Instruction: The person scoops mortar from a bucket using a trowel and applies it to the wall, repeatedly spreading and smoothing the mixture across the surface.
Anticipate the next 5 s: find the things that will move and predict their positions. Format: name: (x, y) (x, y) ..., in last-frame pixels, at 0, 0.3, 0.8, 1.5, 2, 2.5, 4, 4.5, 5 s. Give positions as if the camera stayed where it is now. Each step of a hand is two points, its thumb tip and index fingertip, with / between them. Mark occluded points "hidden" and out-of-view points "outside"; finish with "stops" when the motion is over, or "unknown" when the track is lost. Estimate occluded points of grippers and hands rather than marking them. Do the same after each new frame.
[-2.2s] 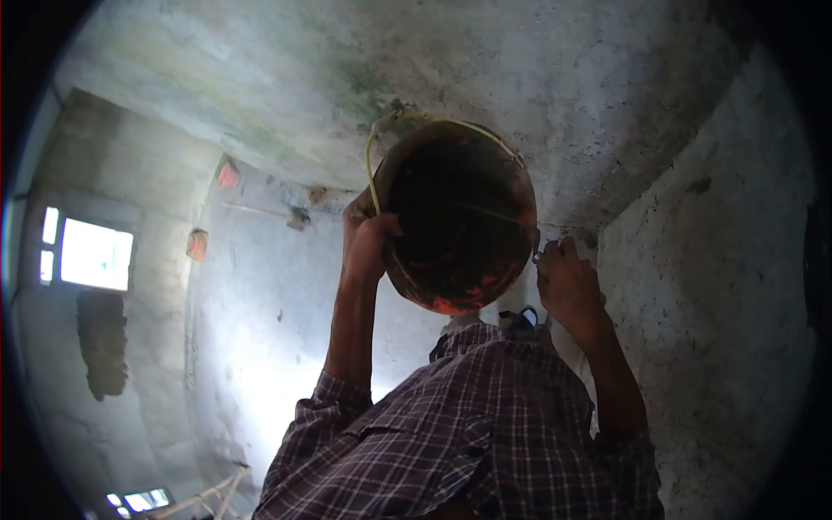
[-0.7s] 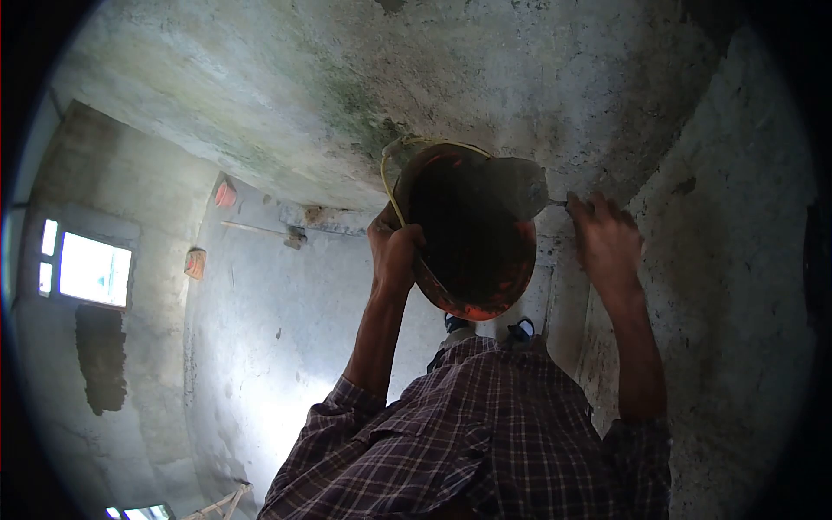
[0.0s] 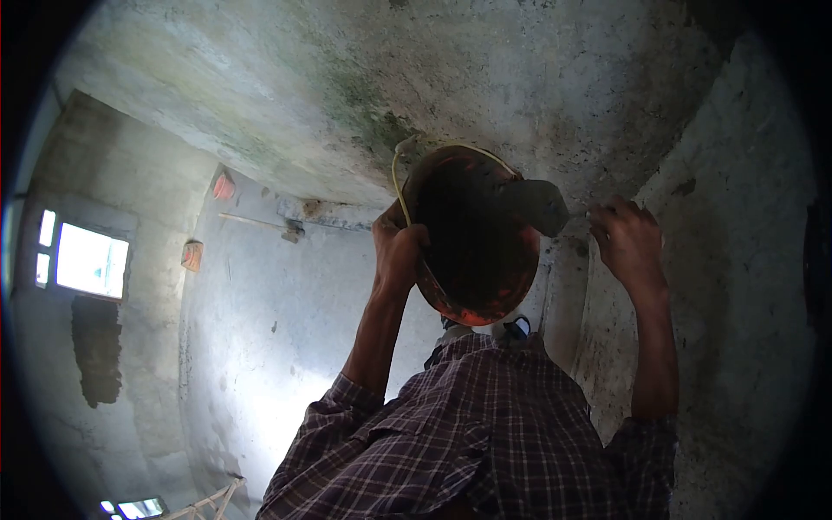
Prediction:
orange mortar bucket: (471, 235) (481, 241) (485, 259) (490, 246) (487, 258) (462, 244) (465, 237) (425, 249) (436, 238)
pointed metal trowel: (536, 205) (540, 186) (518, 214) (509, 201) (482, 216) (508, 202) (678, 137) (708, 88) (688, 73)
left hand: (424, 233)/(429, 202) (431, 243)/(438, 209) (434, 252)/(442, 216) (432, 254)/(441, 214) (439, 254)/(450, 221) (408, 235)/(413, 207) (407, 225)/(406, 217) (373, 247)/(374, 233) (379, 237)/(382, 226)
right hand: (602, 231)/(598, 212) (610, 206)/(608, 184) (592, 222)/(584, 204) (563, 222)/(572, 215) (536, 222)/(531, 203) (560, 246)/(571, 223) (652, 213)/(655, 211) (691, 146)/(709, 141) (664, 112)/(677, 116)

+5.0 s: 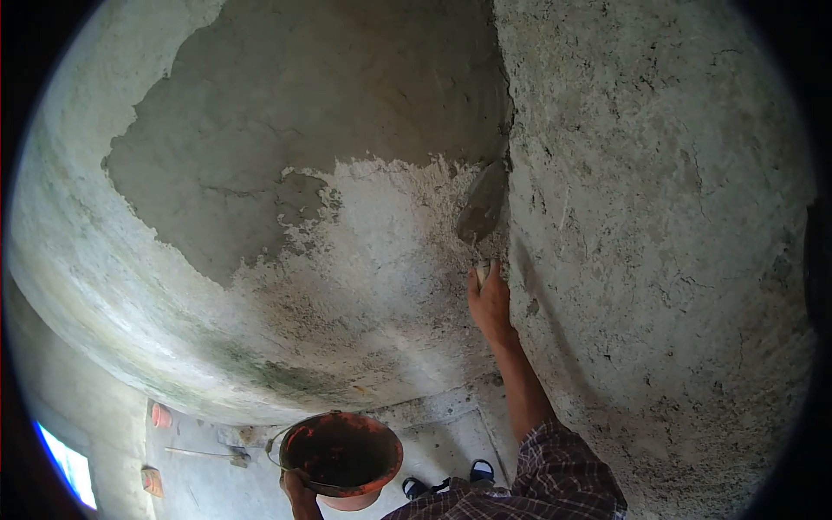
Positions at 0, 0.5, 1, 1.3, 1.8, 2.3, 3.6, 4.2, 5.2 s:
orange mortar bucket: (342, 458) (350, 439) (364, 432) (359, 442) (345, 437) (359, 443) (353, 437) (356, 440) (351, 454)
pointed metal trowel: (481, 211) (469, 211) (495, 224) (483, 206) (446, 236) (501, 223) (492, 230) (483, 234) (417, 212)
left hand: (297, 472)/(296, 463) (302, 448)/(303, 444) (311, 442)/(310, 441) (311, 447)/(310, 446) (305, 444)/(303, 427) (313, 451)/(312, 436) (310, 441)/(310, 432) (316, 445)/(316, 433) (313, 461)/(313, 451)
right hand: (471, 272)/(488, 261) (465, 285)/(483, 264) (490, 292)/(501, 280) (476, 265)/(494, 252) (454, 297)/(470, 281) (496, 281)/(510, 277) (469, 281)/(472, 283) (457, 281)/(450, 284) (412, 285)/(417, 282)

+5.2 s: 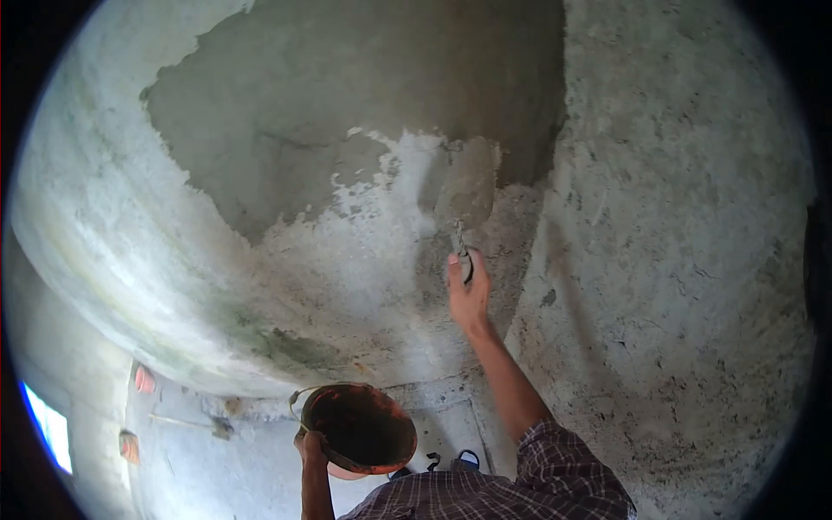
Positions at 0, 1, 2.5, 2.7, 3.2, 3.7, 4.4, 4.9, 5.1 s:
orange mortar bucket: (358, 429) (366, 439) (363, 444) (355, 451) (346, 443) (342, 437) (349, 440) (369, 446) (379, 446)
pointed metal trowel: (468, 191) (435, 163) (405, 131) (432, 141) (373, 160) (454, 349) (375, 425) (395, 443) (389, 424)
left hand: (319, 434)/(318, 424) (330, 443)/(328, 431) (332, 453)/(330, 438) (325, 459)/(321, 445) (317, 452)/(314, 437) (310, 440)/(310, 424) (307, 459)/(300, 426) (330, 477)/(316, 440) (336, 479)/(323, 439)
right hand: (456, 259)/(458, 258) (471, 199)/(481, 201) (451, 142)/(475, 139) (478, 156)/(503, 155) (423, 174)/(443, 162) (483, 370)/(496, 368) (437, 455)/(424, 437) (450, 454)/(434, 438) (435, 430)/(427, 414)

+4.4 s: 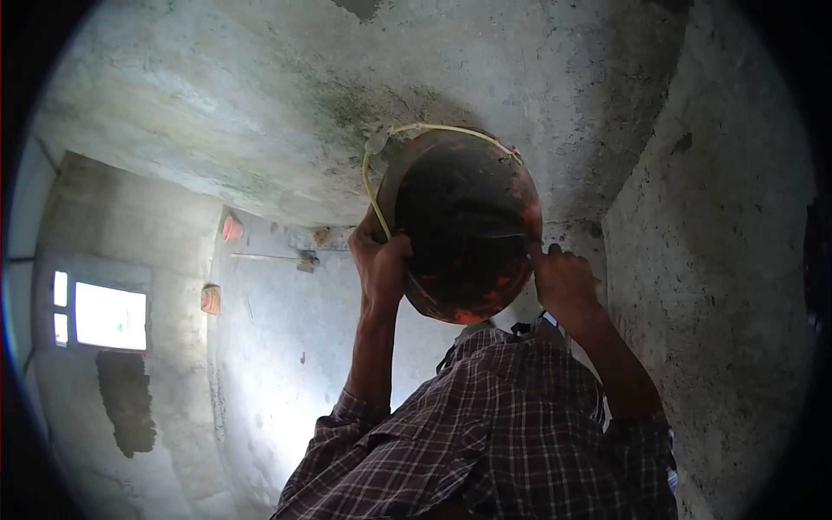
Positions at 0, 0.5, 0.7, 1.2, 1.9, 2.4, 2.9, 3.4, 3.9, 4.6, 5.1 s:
orange mortar bucket: (460, 225) (483, 237) (496, 238) (501, 240) (514, 239) (525, 229) (532, 225) (515, 233) (494, 225) (490, 205) (439, 251)
pointed metal trowel: (487, 224) (509, 247) (506, 221) (493, 254) (530, 248) (531, 228) (537, 207) (528, 219) (548, 238) (562, 225) (638, 99)
left hand: (402, 245)/(401, 203) (426, 273)/(418, 222) (434, 275)/(428, 220) (438, 268)/(440, 217) (487, 271)/(480, 239) (506, 277)/(500, 253) (512, 274)/(508, 252) (469, 251)/(467, 223) (440, 243)/(438, 208) (432, 229)/(431, 195) (397, 253)/(395, 249)
right hand: (550, 276)/(540, 250) (568, 276)/(555, 249) (557, 242)/(552, 218) (538, 255)/(522, 236) (560, 277)/(564, 266) (563, 259)/(566, 248) (564, 243)/(569, 228) (575, 255)/(581, 238) (582, 289)/(590, 275) (591, 294)/(586, 306) (650, 183)/(643, 182)

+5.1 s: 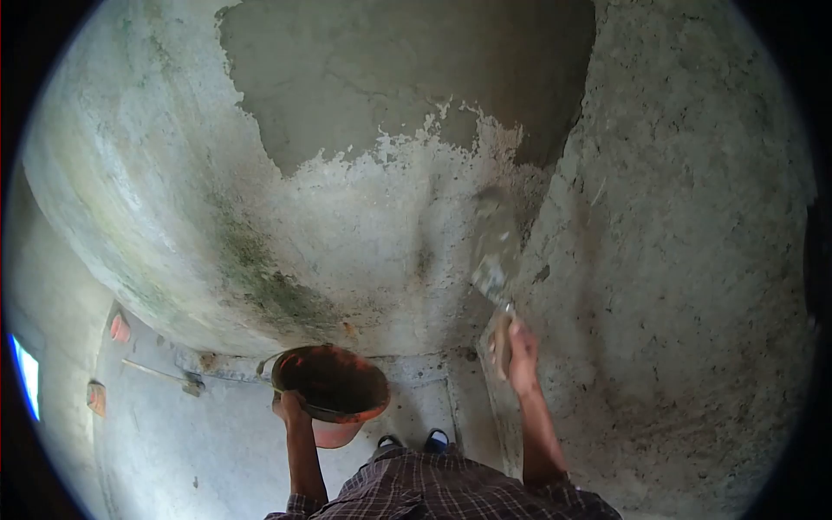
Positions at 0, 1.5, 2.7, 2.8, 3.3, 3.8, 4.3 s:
orange mortar bucket: (331, 390) (334, 375) (362, 362) (358, 367) (331, 395) (339, 382) (329, 395)
pointed metal trowel: (495, 263) (494, 163) (441, 190) (440, 201) (465, 140) (457, 219) (459, 138)
left hand: (294, 391)/(292, 388) (293, 375)/(292, 372) (323, 361)/(322, 356) (319, 368)/(319, 362) (296, 395)/(295, 387) (301, 385)/(300, 379) (294, 400)/(293, 389)
right hand: (503, 325)/(499, 323) (479, 210)/(482, 221) (462, 245)/(473, 242) (460, 257)/(468, 257) (478, 192)/(487, 190) (478, 262)/(487, 259) (458, 187)/(456, 196)

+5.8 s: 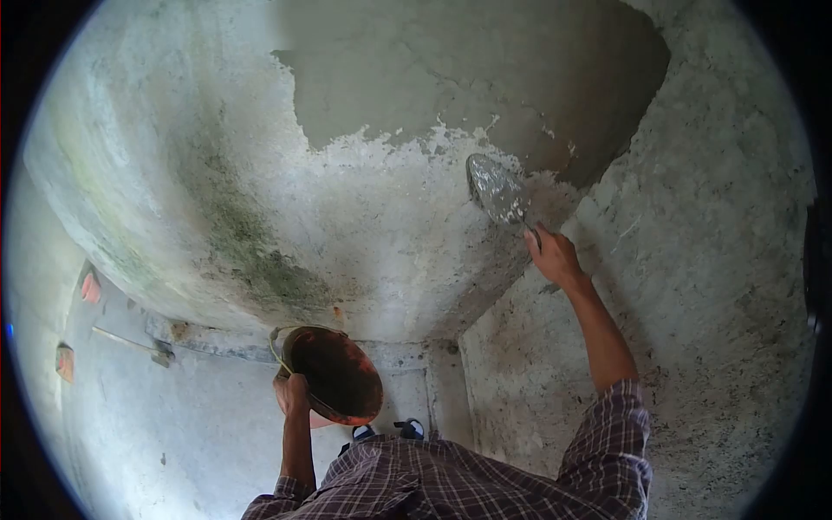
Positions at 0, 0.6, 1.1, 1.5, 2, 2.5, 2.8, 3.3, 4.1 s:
orange mortar bucket: (331, 377) (340, 384) (334, 384) (326, 391) (326, 390) (326, 399) (327, 391) (307, 390) (294, 374)
pointed metal trowel: (499, 192) (520, 129) (527, 180) (480, 138) (461, 138) (483, 221) (471, 344) (397, 93) (531, 184)
left hand: (298, 382)/(300, 368) (307, 385)/(308, 371) (300, 387)/(301, 373) (294, 397)/(295, 382) (293, 397)/(292, 381) (294, 405)/(293, 394) (291, 397)/(291, 383) (268, 387)/(266, 371) (264, 379)/(266, 362)
right hand: (527, 237)/(537, 229) (543, 173)/(553, 165) (548, 230)/(558, 221) (503, 185)/(506, 185) (497, 191)/(508, 178) (494, 264)/(501, 264) (469, 357)/(474, 361) (437, 152)/(454, 137) (545, 235)/(556, 235)

